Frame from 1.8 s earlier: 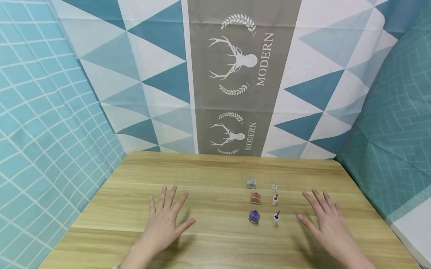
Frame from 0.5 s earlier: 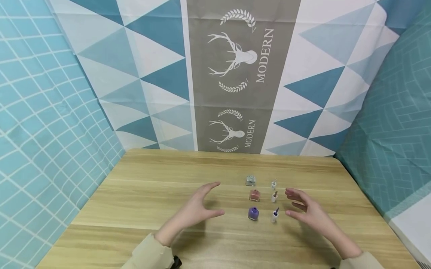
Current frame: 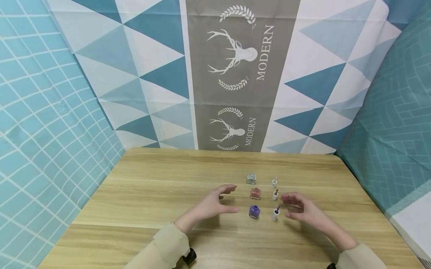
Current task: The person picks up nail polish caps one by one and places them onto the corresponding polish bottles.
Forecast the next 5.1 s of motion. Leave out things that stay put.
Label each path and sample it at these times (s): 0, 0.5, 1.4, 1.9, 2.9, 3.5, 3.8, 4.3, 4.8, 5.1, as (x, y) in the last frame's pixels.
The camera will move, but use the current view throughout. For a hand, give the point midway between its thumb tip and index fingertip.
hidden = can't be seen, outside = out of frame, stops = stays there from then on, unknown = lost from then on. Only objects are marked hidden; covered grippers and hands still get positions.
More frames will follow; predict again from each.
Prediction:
purple nail polish bottle: (255, 212) (255, 212) (255, 212) (255, 211) (248, 209) (240, 205) (237, 201) (234, 196) stops
white nail polish cap with purple brush: (276, 214) (276, 214) (276, 214) (275, 213) (279, 208) (285, 197) (287, 192) (291, 184) (288, 177) (280, 172)
left hand: (234, 199) (246, 205) (252, 213) (253, 213) (244, 214) (237, 211) (234, 207) (230, 201) stops
right hand: (281, 207) (277, 213) (271, 217) (271, 218) (275, 214) (280, 202) (283, 197) (287, 190) (285, 182) (280, 178)

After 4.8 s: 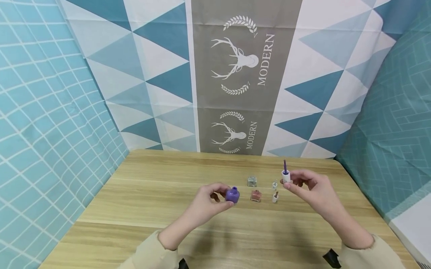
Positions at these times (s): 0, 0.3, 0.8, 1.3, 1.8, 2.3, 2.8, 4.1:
purple nail polish bottle: (232, 195) (234, 194) (236, 194) (237, 197) (238, 197) (237, 199) (236, 199) (238, 203)
white nail polish cap with purple brush: (286, 176) (279, 172) (268, 171) (265, 177) (263, 182) (262, 184) (262, 186) (256, 189)
left hand: (230, 200) (231, 198) (233, 199) (234, 201) (235, 201) (234, 203) (233, 204) (236, 206)
right hand: (283, 182) (279, 178) (269, 177) (266, 182) (263, 185) (261, 186) (259, 187) (253, 190)

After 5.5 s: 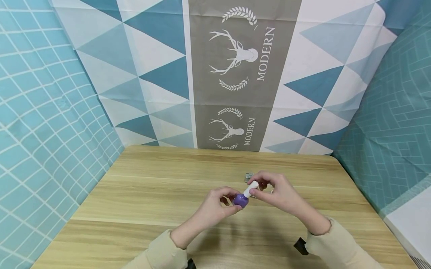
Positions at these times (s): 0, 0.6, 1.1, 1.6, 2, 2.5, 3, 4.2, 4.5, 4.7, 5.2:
right hand: (246, 190) (245, 185) (245, 185) (246, 185) (246, 186) (247, 180) (246, 183) (245, 186) (241, 183) (241, 185) (242, 188)

